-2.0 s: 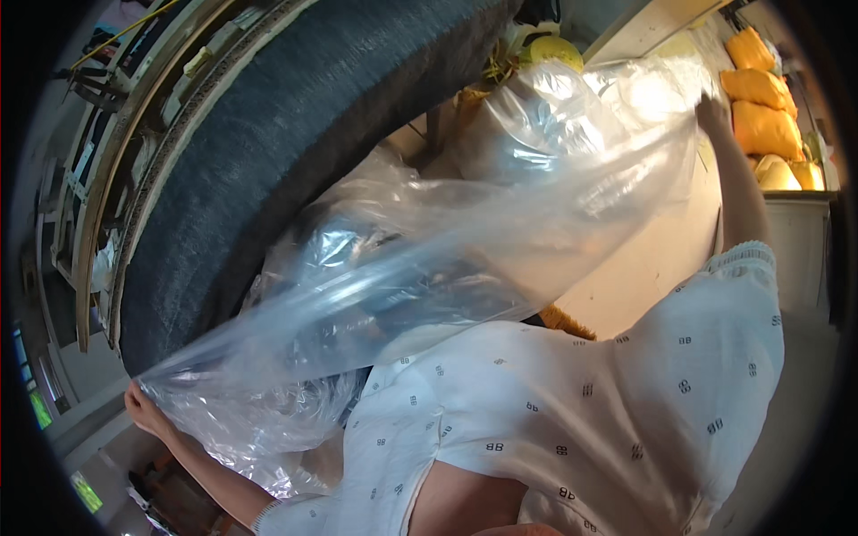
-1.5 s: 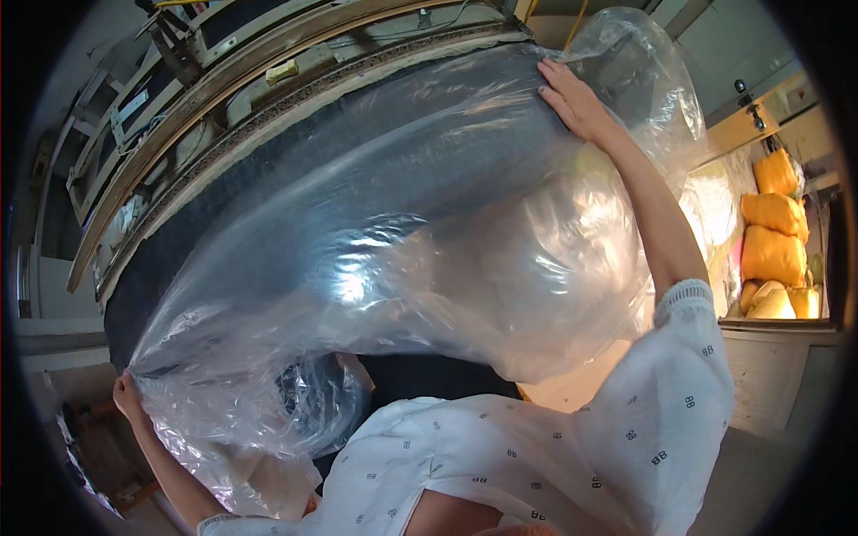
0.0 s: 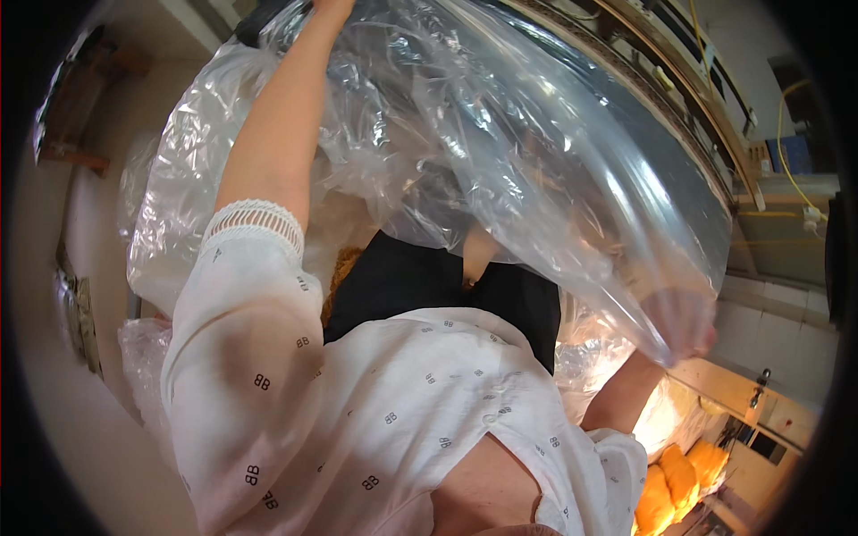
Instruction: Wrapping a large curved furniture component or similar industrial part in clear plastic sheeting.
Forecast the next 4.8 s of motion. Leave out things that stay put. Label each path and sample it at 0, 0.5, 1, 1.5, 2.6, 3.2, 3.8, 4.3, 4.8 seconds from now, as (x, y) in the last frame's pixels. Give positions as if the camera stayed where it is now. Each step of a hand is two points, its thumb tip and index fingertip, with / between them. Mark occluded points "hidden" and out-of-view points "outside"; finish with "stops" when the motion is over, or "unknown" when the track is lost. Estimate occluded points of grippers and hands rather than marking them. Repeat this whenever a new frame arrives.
large clear plastic sheet: (503, 167) (560, 201) (591, 214) (598, 218) (577, 207) (552, 165) (553, 154) (564, 157) (573, 165)
left hand: outside outside outside outside (175, 35)/(176, 33) outside outside outside outside
right hand: (676, 317)/(671, 301) (714, 355)/(721, 333) (716, 364)/(705, 364) (716, 285)/(729, 278) (705, 224)/(706, 225) (728, 202)/(725, 200) (725, 194)/(726, 201) (741, 208)/(734, 213) (721, 225)/(719, 240)

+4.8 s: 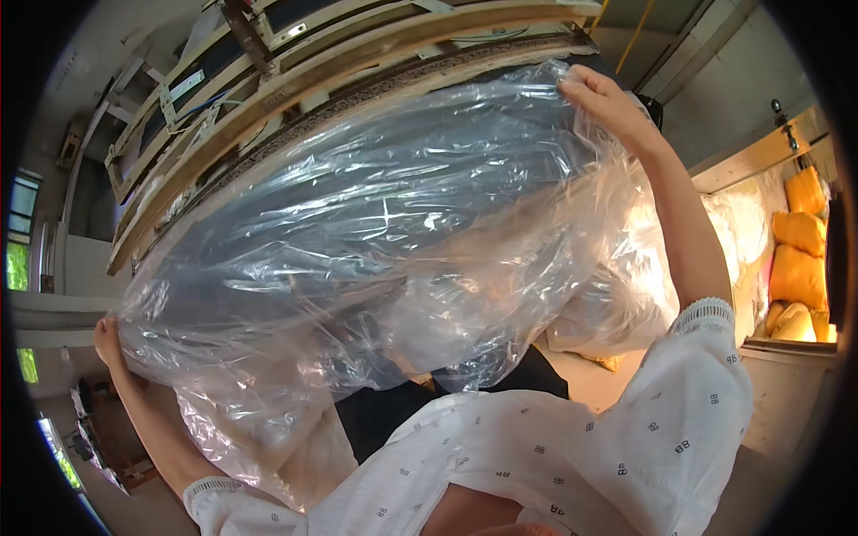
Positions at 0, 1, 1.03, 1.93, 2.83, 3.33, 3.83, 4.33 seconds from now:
large clear plastic sheet: (382, 241) (326, 311) (326, 312) (276, 406) (428, 336) (462, 256) (367, 270) (340, 298)
left hand: (109, 312)/(106, 312) (593, 253)/(577, 251) (593, 268)/(576, 266) (227, 459)/(225, 460) (167, 341)/(167, 338) (163, 349)/(163, 350) (174, 267)/(172, 268) (164, 259)/(164, 260)
right hand: (565, 87)/(583, 100) (622, 176)/(637, 163) (621, 181)/(637, 167) (531, 374)/(534, 365) (775, 138)/(775, 137) (595, 84)/(594, 65) (608, 51)/(616, 51) (398, 373)/(393, 354)

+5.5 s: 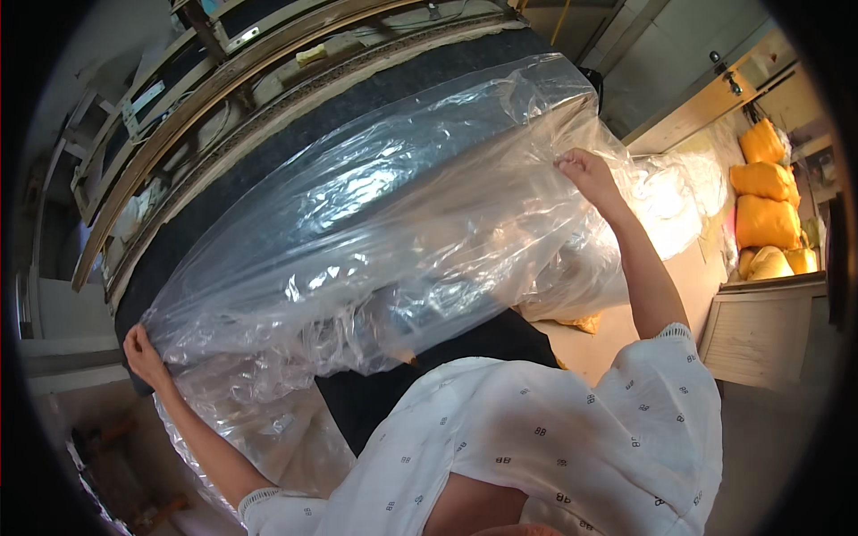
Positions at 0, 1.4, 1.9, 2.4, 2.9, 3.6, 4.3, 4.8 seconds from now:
large clear plastic sheet: (389, 241) (338, 212) (331, 217) (326, 217) (311, 216) (378, 268) (454, 234) (439, 266)
left hand: (138, 326)/(136, 326) (103, 381)/(102, 376) (112, 274)/(113, 275) (107, 298)/(114, 295) (79, 354)/(80, 349) (140, 402)/(128, 391) (458, 141)/(456, 133) (396, 155)/(392, 144)
right hand: (563, 160)/(561, 158) outside/(501, 2) (477, 19)/(481, 19) (489, 12)/(500, 16) (483, 36)/(477, 42) (466, 125)/(463, 109) (513, 144)/(488, 140) (493, 183)/(496, 176)

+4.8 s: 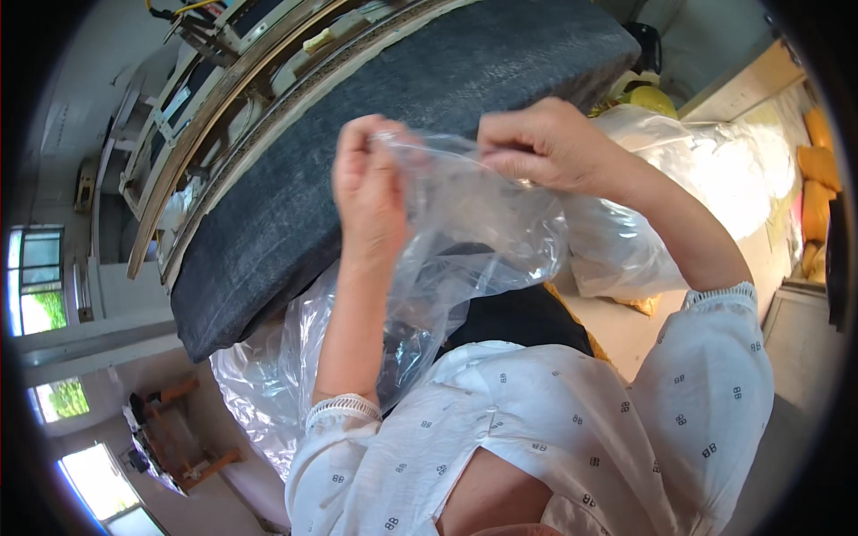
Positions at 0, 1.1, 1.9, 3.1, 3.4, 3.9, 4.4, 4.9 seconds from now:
large clear plastic sheet: (436, 255) (454, 191) (344, 295) (336, 251) (383, 241) (419, 225) (409, 208) (397, 213)
left hand: (384, 143)/(380, 131) (182, 346)/(184, 352) (164, 319)/(169, 316) (169, 289)/(168, 291) (170, 306)/(170, 307) (173, 296)/(172, 297) (177, 328)/(175, 329) (174, 332)/(172, 335)
right hand: (498, 162)/(506, 153) outside (443, 244)/(433, 245) unknown

